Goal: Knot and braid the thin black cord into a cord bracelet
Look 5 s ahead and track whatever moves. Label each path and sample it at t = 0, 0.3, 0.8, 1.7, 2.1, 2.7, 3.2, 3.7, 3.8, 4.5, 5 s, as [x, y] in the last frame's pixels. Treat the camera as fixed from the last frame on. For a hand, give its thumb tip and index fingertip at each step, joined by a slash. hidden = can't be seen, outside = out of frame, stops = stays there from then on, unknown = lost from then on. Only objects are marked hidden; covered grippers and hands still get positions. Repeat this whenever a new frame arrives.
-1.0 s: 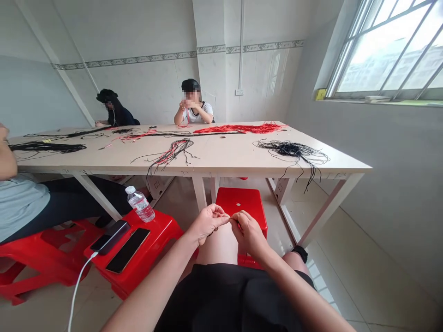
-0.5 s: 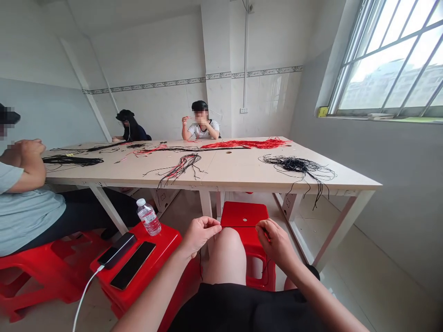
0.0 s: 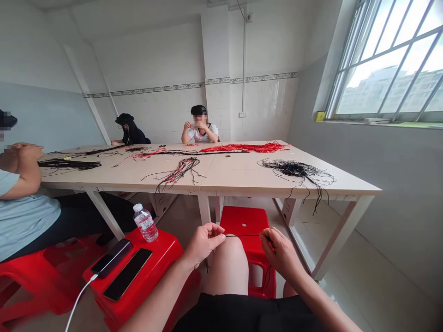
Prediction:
thin black cord: [242, 235] [245, 227] [245, 182] [237, 165] [232, 164] [241, 232] [228, 239] [233, 242] [236, 240] [246, 252] [246, 256]
left hand: [226, 235]/[224, 232] [229, 226]/[227, 224] [232, 181]/[229, 181] [226, 166]/[225, 162] [221, 167]/[222, 163] [240, 231]/[242, 228] [226, 243]/[230, 242] [228, 242]/[228, 247] [228, 240]/[228, 245] [241, 252]/[239, 258] [245, 255]/[242, 260]
right hand: [264, 236]/[263, 242] [266, 228]/[264, 233] [264, 183]/[263, 187] [249, 164]/[248, 167] [246, 165]/[245, 168] [242, 227]/[242, 234] [231, 241]/[231, 248] [239, 245]/[237, 249] [247, 246]/[246, 250] [252, 251]/[252, 258] [249, 247]/[250, 247]

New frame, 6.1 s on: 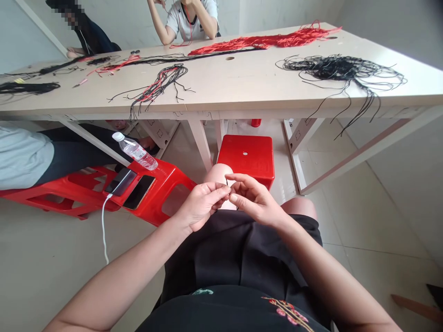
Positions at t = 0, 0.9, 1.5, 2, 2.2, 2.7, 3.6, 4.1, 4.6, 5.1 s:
thin black cord: [227, 184] [221, 197] [231, 191] [216, 197] [215, 195] [214, 187] [214, 182] [211, 179] stops
left hand: [230, 188]/[229, 194] [218, 199]/[214, 202] [213, 198]/[210, 200] [216, 197]/[212, 201] [215, 196]/[211, 200] [211, 191]/[207, 192] [211, 187]/[207, 187] [209, 184]/[205, 184] stops
right hand: [232, 199]/[225, 181] [229, 194]/[228, 198] [261, 180]/[259, 183] [219, 182]/[227, 167] [217, 182]/[224, 167] [216, 173]/[223, 159] [213, 157]/[220, 149] [210, 154]/[215, 167] [212, 151]/[217, 164] [212, 149]/[216, 162]

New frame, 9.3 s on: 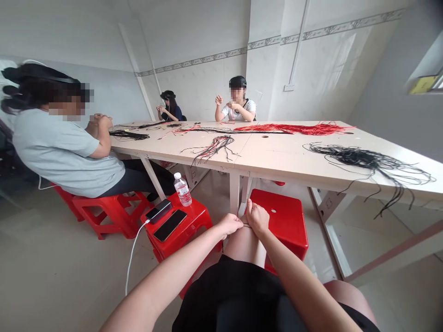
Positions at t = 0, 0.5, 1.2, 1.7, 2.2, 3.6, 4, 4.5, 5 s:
left hand: [246, 228]/[242, 228] [246, 225]/[244, 226] [248, 224]/[244, 224] [244, 222]/[243, 222] [243, 221]/[243, 216] [243, 221]/[241, 222] [240, 223]/[241, 218] [238, 225]/[237, 227] [235, 230]/[236, 226]

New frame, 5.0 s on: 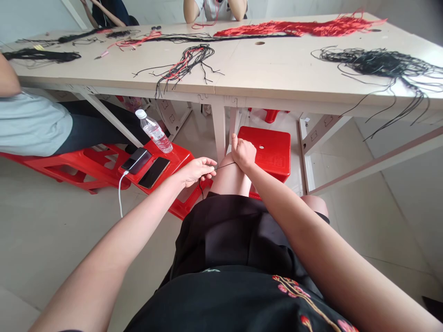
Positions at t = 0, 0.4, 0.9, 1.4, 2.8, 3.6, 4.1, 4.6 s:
thin black cord: [223, 166] [219, 168] [219, 167] [232, 161] [278, 135] [283, 104] [288, 48] [271, 47]
left hand: [215, 170]/[216, 166] [209, 174]/[210, 171] [210, 172]/[209, 170] [237, 165]/[232, 160] [272, 138]/[262, 136] [257, 99]/[250, 98] [263, 43]/[256, 54] [252, 52]/[250, 53]
right hand: [233, 135]/[234, 149] [234, 135]/[234, 150] [234, 135]/[234, 149] [234, 135]/[233, 150] [292, 134]/[288, 141] [322, 107]/[317, 116] [320, 51]/[315, 64] [298, 47]/[292, 55]

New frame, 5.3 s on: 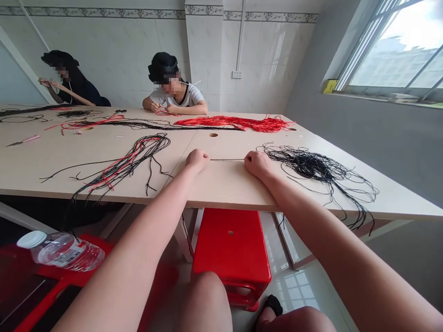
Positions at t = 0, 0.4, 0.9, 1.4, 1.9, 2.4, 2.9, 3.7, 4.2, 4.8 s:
thin black cord: [227, 160] [226, 158] [219, 160] [229, 159] [226, 157] [228, 159] [227, 160] outside hidden hidden
left hand: [208, 162]/[209, 163] [206, 157]/[207, 155] [195, 147]/[196, 147] [213, 160]/[213, 159] [209, 158]/[210, 159] [209, 161]/[211, 161] [209, 161]/[211, 162] outside unknown
right hand: [249, 160]/[246, 162] [249, 159]/[247, 161] [250, 158]/[248, 161] [250, 158]/[248, 160] [247, 159]/[245, 161] [249, 159]/[246, 161] [248, 160]/[246, 162] outside unknown

